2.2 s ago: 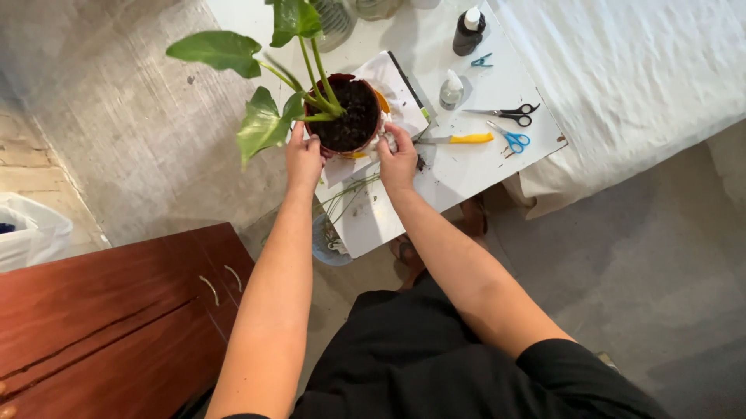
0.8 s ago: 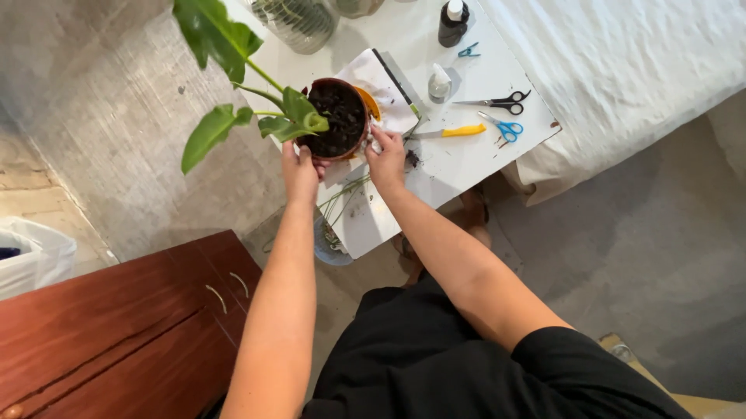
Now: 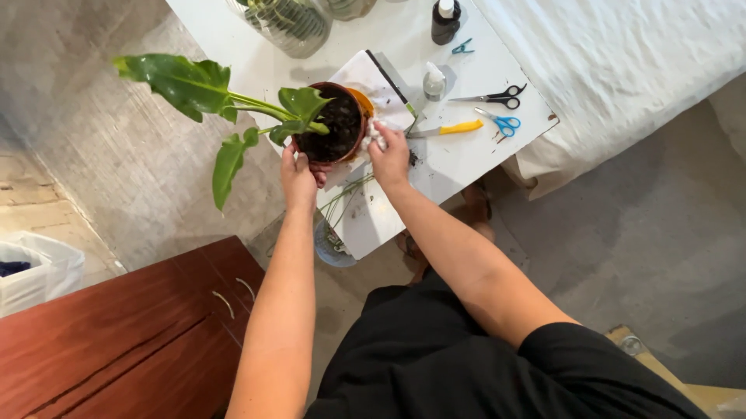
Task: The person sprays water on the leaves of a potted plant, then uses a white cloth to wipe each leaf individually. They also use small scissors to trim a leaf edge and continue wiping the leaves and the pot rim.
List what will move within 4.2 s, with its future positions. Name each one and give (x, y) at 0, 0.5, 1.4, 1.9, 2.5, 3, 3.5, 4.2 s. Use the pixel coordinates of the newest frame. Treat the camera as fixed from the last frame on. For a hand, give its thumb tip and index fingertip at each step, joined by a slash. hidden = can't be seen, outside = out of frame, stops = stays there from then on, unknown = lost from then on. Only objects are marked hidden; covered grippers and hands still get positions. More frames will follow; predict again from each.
crumpled white cloth: (374, 135) (367, 138) (379, 134) (372, 136) (370, 126) (368, 130) (369, 119) (372, 118)
left hand: (301, 154)/(303, 142) (301, 154)/(304, 143) (301, 146)/(304, 161) (291, 119)/(285, 115) (287, 135)/(298, 146) (292, 139)/(299, 144) (299, 125)/(296, 135) (290, 149)/(292, 137)
right hand: (374, 144)/(375, 124) (366, 147)/(366, 126) (379, 144)/(377, 120) (372, 146)/(371, 125) (369, 139)/(362, 119) (368, 137)/(363, 118) (373, 132)/(364, 111) (372, 130)/(365, 109)

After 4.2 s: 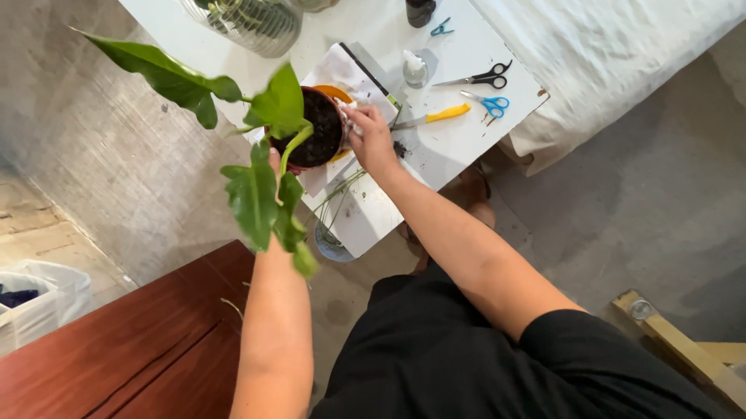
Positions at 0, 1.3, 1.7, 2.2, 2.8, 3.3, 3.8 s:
crumpled white cloth: (349, 118) (345, 123) (351, 125) (362, 120) (361, 138) (361, 127) (363, 132)
left hand: (271, 156)/(272, 143) (292, 132)/(298, 126) (287, 135)/(295, 133) (279, 151)/(284, 139) (285, 160)/(282, 142) (291, 169)/(282, 152) (300, 168)/(292, 154)
right hand: (350, 130)/(340, 109) (349, 137)/(337, 114) (356, 135)/(350, 113) (357, 139)/(355, 119) (361, 143)/(361, 131) (362, 130)/(354, 116) (369, 137)/(355, 125)

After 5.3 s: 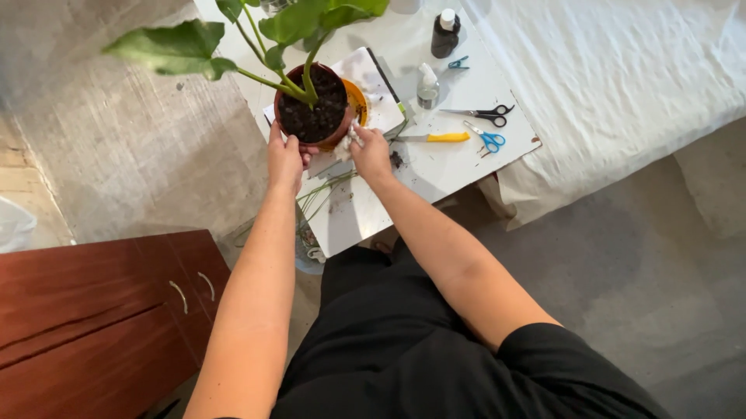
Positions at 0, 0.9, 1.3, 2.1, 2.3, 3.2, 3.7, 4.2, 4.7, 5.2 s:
crumpled white cloth: (349, 141) (354, 122) (352, 121) (342, 147) (367, 133) (353, 131) (362, 118) (365, 113) (371, 121) (351, 127)
right hand: (355, 143)/(354, 127) (352, 135)/(353, 110) (353, 132)/(351, 106) (343, 155)/(341, 146) (368, 138)/(369, 127) (347, 142)/(349, 127) (361, 128)/(362, 114) (366, 121)/(366, 100) (369, 126)/(373, 108) (350, 141)/(341, 128)

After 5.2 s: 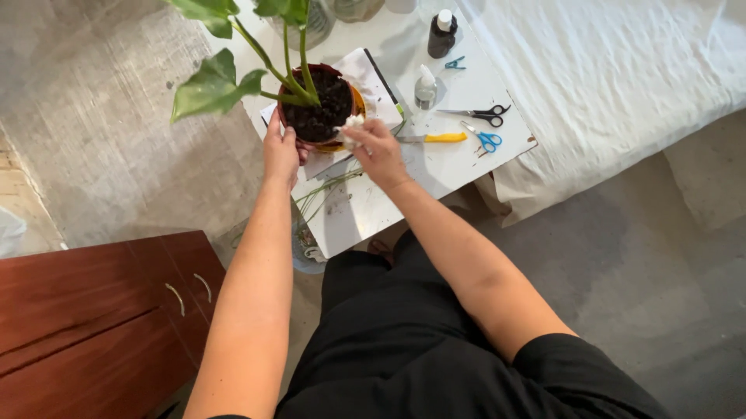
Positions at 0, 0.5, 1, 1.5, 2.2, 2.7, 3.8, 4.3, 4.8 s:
crumpled white cloth: (351, 129) (349, 127) (355, 108) (364, 106) (360, 97) (373, 115) (349, 142) (356, 116) (370, 108)
left hand: (289, 126)/(278, 106) (289, 128)/(277, 107) (289, 127)/(279, 111) (290, 130)/(281, 123) (287, 129)/(277, 115) (293, 134)/(283, 120) (285, 131)/(287, 128) (292, 132)/(287, 118) (284, 128)/(284, 115)
right hand: (350, 143)/(341, 130) (350, 141)/(339, 126) (357, 123)/(345, 106) (369, 114)/(360, 93) (359, 108)/(354, 90) (372, 125)/(372, 109) (346, 152)/(347, 138) (354, 131)/(346, 109) (372, 122)/(363, 102)

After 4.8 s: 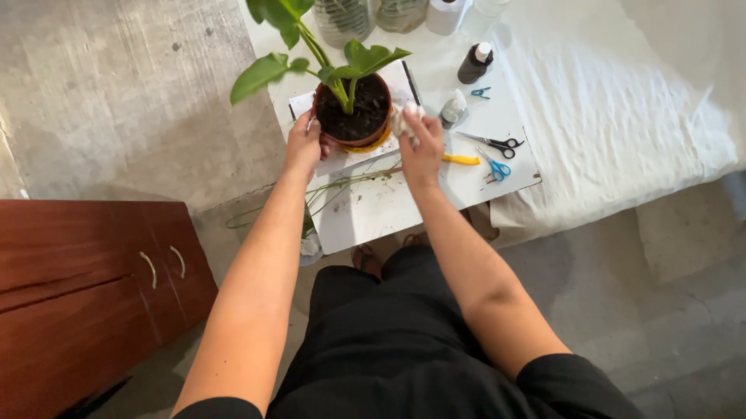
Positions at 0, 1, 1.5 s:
crumpled white cloth: (407, 121) (402, 111) (382, 149)
left hand: (316, 122)/(317, 109) (329, 133)/(319, 110) (327, 137)/(321, 112)
right hand: (404, 133)/(402, 114) (396, 124)/(394, 106) (377, 155)/(379, 152)

